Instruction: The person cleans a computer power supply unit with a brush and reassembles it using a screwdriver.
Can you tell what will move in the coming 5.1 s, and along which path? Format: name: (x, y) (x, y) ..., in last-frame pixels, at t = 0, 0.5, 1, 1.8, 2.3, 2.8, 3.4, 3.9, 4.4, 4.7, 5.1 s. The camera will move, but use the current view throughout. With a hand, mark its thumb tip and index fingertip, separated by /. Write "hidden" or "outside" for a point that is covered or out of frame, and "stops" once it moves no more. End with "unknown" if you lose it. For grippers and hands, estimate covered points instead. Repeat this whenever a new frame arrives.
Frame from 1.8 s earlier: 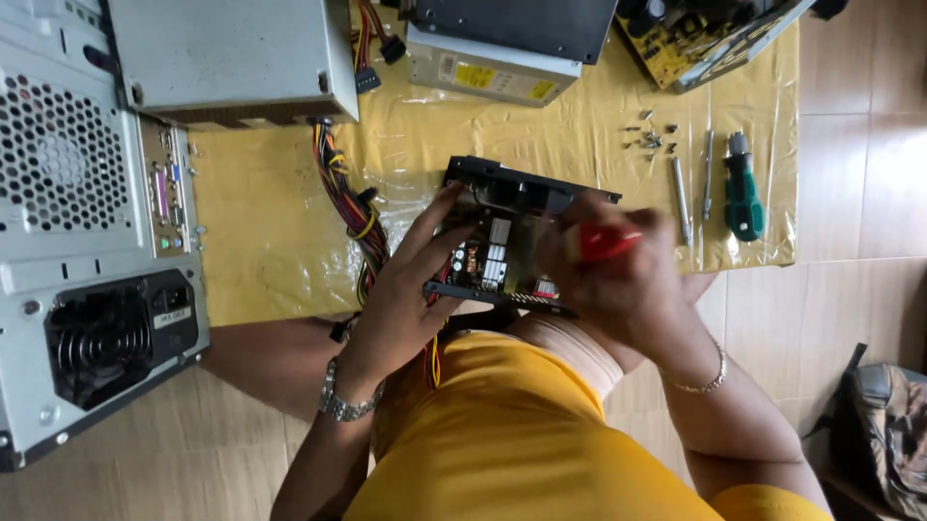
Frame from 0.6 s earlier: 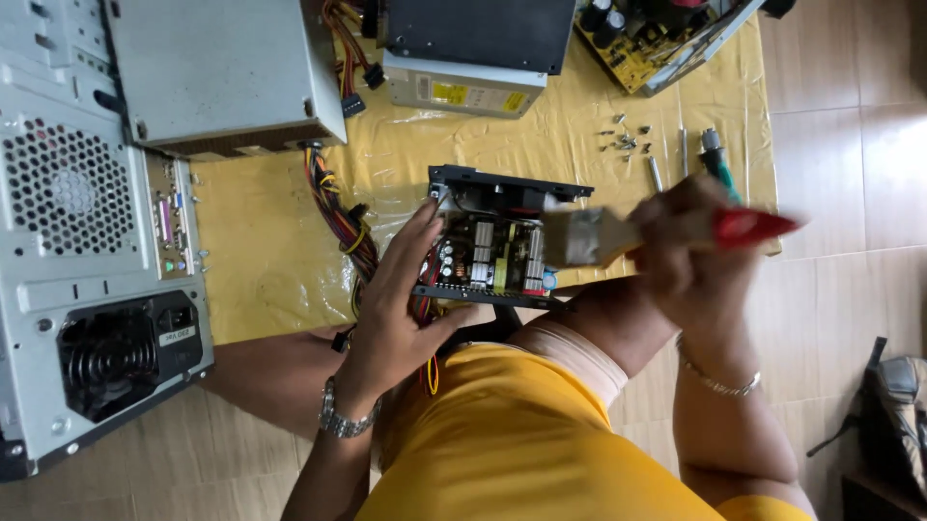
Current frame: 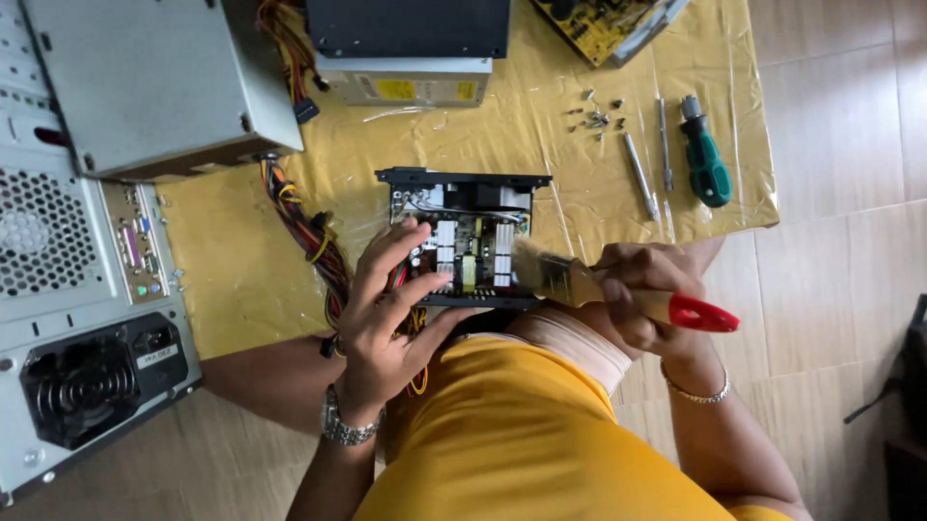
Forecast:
open black power supply unit with red fan: (463, 240) (462, 239) (468, 261) (466, 264) (463, 262) (462, 264) (462, 261) (430, 239) (422, 230) (434, 235) (429, 238)
wooden paintbrush with red tip: (620, 294) (610, 284) (599, 292) (575, 304) (548, 322) (546, 323) (676, 299) (618, 298) (534, 368) (541, 366) (572, 328)
left hand: (471, 309)/(447, 278) (463, 302)/(446, 286) (440, 316)/(425, 311) (439, 317)/(426, 313) (438, 326)/(427, 317) (441, 336)/(423, 323) (443, 322)/(396, 290) (438, 282)/(418, 294) (416, 280)/(428, 282) (424, 284)/(434, 288) (420, 284)/(430, 294)
right hand: (618, 290)/(632, 297) (594, 273)/(601, 295) (579, 286)/(594, 297) (553, 292)/(574, 309) (534, 310)/(554, 321) (538, 306)/(562, 326) (695, 299)/(657, 286) (584, 294)/(610, 292) (513, 349)/(511, 337) (611, 365)/(606, 347) (541, 319)/(547, 315)

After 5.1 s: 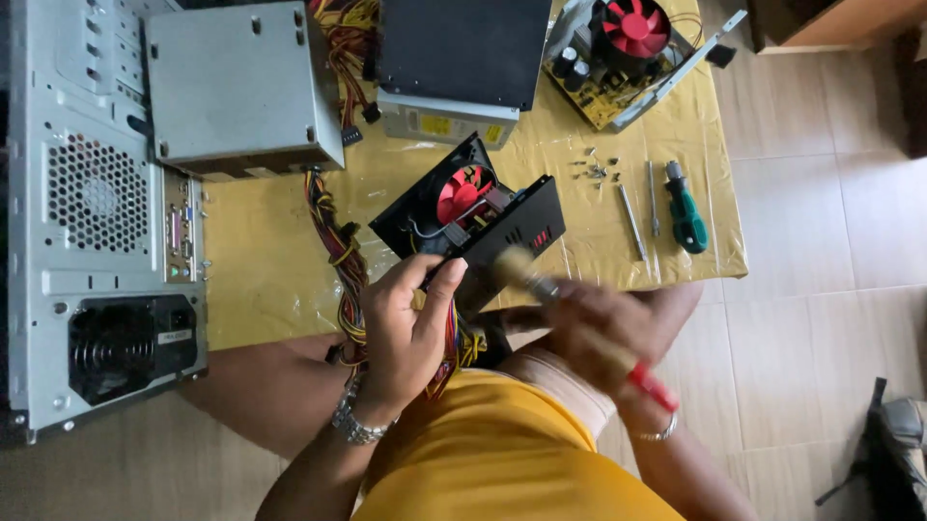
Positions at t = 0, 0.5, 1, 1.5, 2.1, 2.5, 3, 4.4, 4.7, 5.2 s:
open black power supply unit with red fan: (468, 224) (471, 224) (471, 234) (483, 239) (492, 248) (488, 238) (467, 229) (505, 250) (503, 256) (512, 250)
wooden paintbrush with red tip: (582, 321) (553, 364) (679, 277) (611, 306) (589, 241) (582, 236) (557, 340) (629, 284) (602, 320) (548, 366)
left hand: (457, 261)/(461, 276) (457, 271)/(473, 293) (457, 284)/(459, 296) (401, 242)/(401, 294) (427, 278)/(422, 237) (493, 330)/(481, 247) (464, 305)/(439, 232) (502, 333)/(468, 250) (499, 340)/(465, 254) (502, 356)/(479, 269)
right hand: (555, 312)/(560, 310) (521, 326)/(519, 336) (632, 262)/(638, 251) (582, 317)/(586, 233) (563, 248)/(569, 202) (563, 247)/(576, 200) (508, 317)/(531, 294) (565, 270)/(588, 271) (527, 291)/(541, 290) (502, 311)/(495, 306)

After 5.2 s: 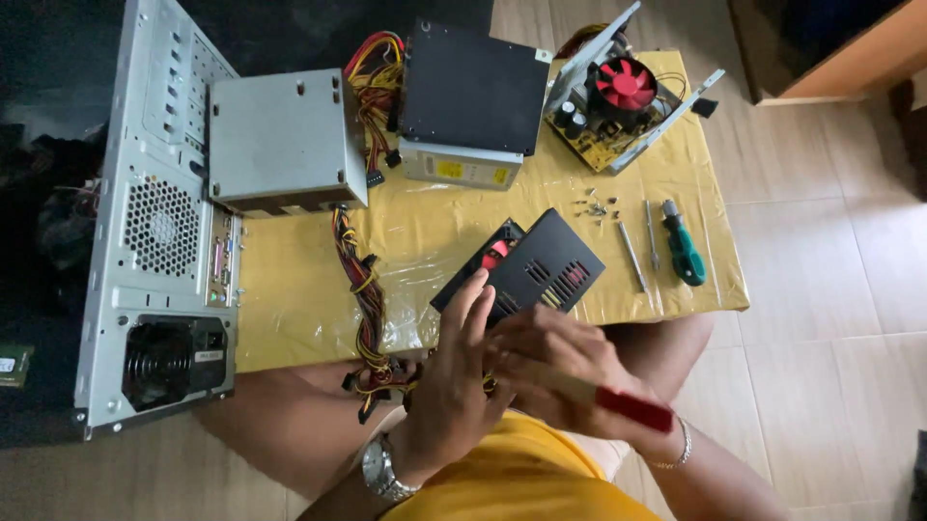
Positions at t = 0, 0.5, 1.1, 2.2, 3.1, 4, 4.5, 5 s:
open black power supply unit with red fan: (521, 279) (502, 296) (530, 286) (526, 324) (521, 317) (521, 307) (523, 311) (517, 306)
wooden paintbrush with red tip: (558, 384) (645, 313) (637, 338) (645, 374) (651, 365) (632, 347) (640, 358) (605, 396)
left hand: (516, 381)/(492, 294) (493, 369)/(448, 288) (505, 338)/(453, 259) (516, 350)/(528, 343) (526, 357)/(540, 346) (541, 354)/(548, 325) (513, 340)/(517, 303) (510, 334)/(511, 298)
right hand: (514, 333)/(507, 328) (604, 324)/(595, 308) (575, 352)/(581, 338) (575, 356)/(587, 343) (589, 375)/(593, 362) (577, 366)/(575, 349) (577, 360)/(582, 346) (530, 396)/(538, 388)

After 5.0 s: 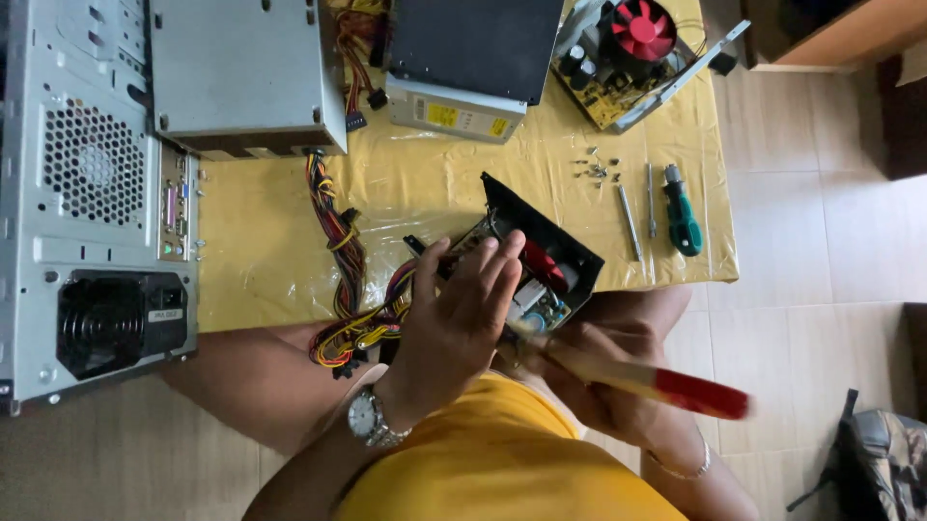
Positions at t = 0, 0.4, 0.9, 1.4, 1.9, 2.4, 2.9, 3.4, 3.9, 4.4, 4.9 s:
open black power supply unit with red fan: (519, 268) (515, 267) (515, 271) (517, 278) (511, 274) (503, 308) (460, 299) (466, 306) (468, 314) (463, 305) (456, 318)
wooden paintbrush with red tip: (608, 369) (586, 379) (619, 377) (610, 358) (660, 345) (677, 314) (646, 260) (642, 406) (643, 231) (644, 377) (624, 251)
left hand: (507, 297)/(515, 260) (498, 299)/(506, 238) (491, 291)/(508, 239) (492, 299)/(518, 253) (484, 306)/(513, 254) (490, 348)/(454, 315) (431, 354)/(426, 307) (453, 344)/(420, 307) (455, 354)/(419, 313) (446, 331)/(411, 302) (455, 344)/(423, 292)
right hand: (528, 365)/(537, 358) (528, 366)/(538, 364) (538, 356)/(556, 360) (551, 328)/(578, 353) (591, 307)/(601, 310) (631, 315)/(627, 321) (573, 256)/(575, 276) (568, 380)/(568, 339) (581, 257)/(585, 259) (580, 359)/(576, 346) (613, 213)/(571, 230)

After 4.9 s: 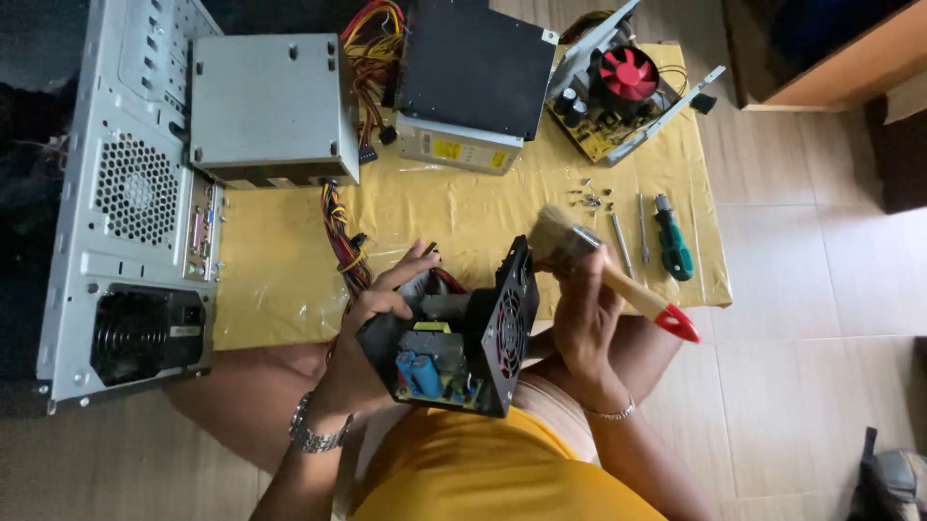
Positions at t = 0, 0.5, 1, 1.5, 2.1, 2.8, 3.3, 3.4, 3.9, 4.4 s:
open black power supply unit with red fan: (452, 336) (514, 284) (498, 286) (484, 318) (487, 317) (478, 307) (480, 304) (482, 306) (484, 316) (488, 312)
wooden paintbrush with red tip: (608, 272) (682, 260) (544, 388) (642, 374) (566, 380) (533, 376) (532, 388) (522, 379) (580, 369) (564, 382)
left hand: (451, 360)/(421, 312) (476, 336)/(389, 232) (497, 336)/(461, 261) (478, 359)/(487, 326) (493, 356)/(508, 352) (458, 323)/(471, 324) (443, 342)/(474, 322) (455, 333)/(473, 321) (484, 328)/(495, 334) (463, 314)/(519, 343)
right hand: (597, 237)/(559, 253) (679, 244)/(638, 223) (515, 368)/(523, 306) (569, 354)/(576, 357) (535, 372)/(526, 348) (510, 375)/(500, 357) (499, 376)/(497, 364) (501, 377)/(497, 359) (543, 346)/(546, 333) (528, 350)/(537, 346)

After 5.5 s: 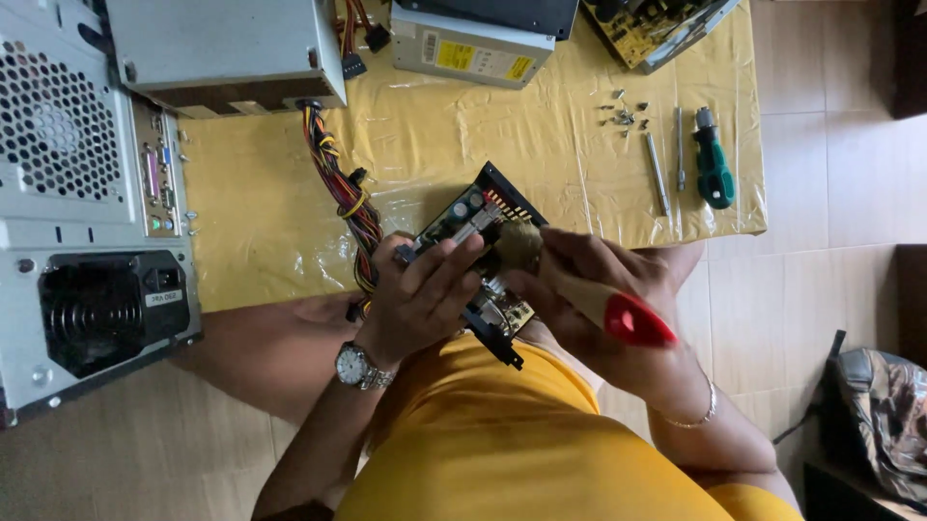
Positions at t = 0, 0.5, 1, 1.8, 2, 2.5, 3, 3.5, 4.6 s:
open black power supply unit with red fan: (481, 260) (479, 256) (482, 259) (482, 257) (483, 261) (485, 263) (483, 252) (505, 237) (504, 235)
wooden paintbrush with red tip: (572, 287) (534, 231) (523, 251) (532, 270) (532, 275) (561, 276) (543, 252) (627, 328) (611, 344)
left hand: (475, 277)/(482, 267) (471, 268)/(472, 261) (475, 269)/(477, 261) (473, 271)/(474, 263) (470, 272)/(475, 263) (460, 273)/(465, 272) (459, 268)/(462, 263) (473, 252)/(468, 231) (486, 258)/(463, 212)
right hand: (515, 279)/(533, 261) (519, 260)/(517, 233) (496, 267)/(512, 258) (502, 274)/(522, 253) (512, 284)/(512, 263) (537, 294)/(535, 280) (522, 272)/(525, 266) (591, 334)/(602, 335) (573, 337)/(586, 342)

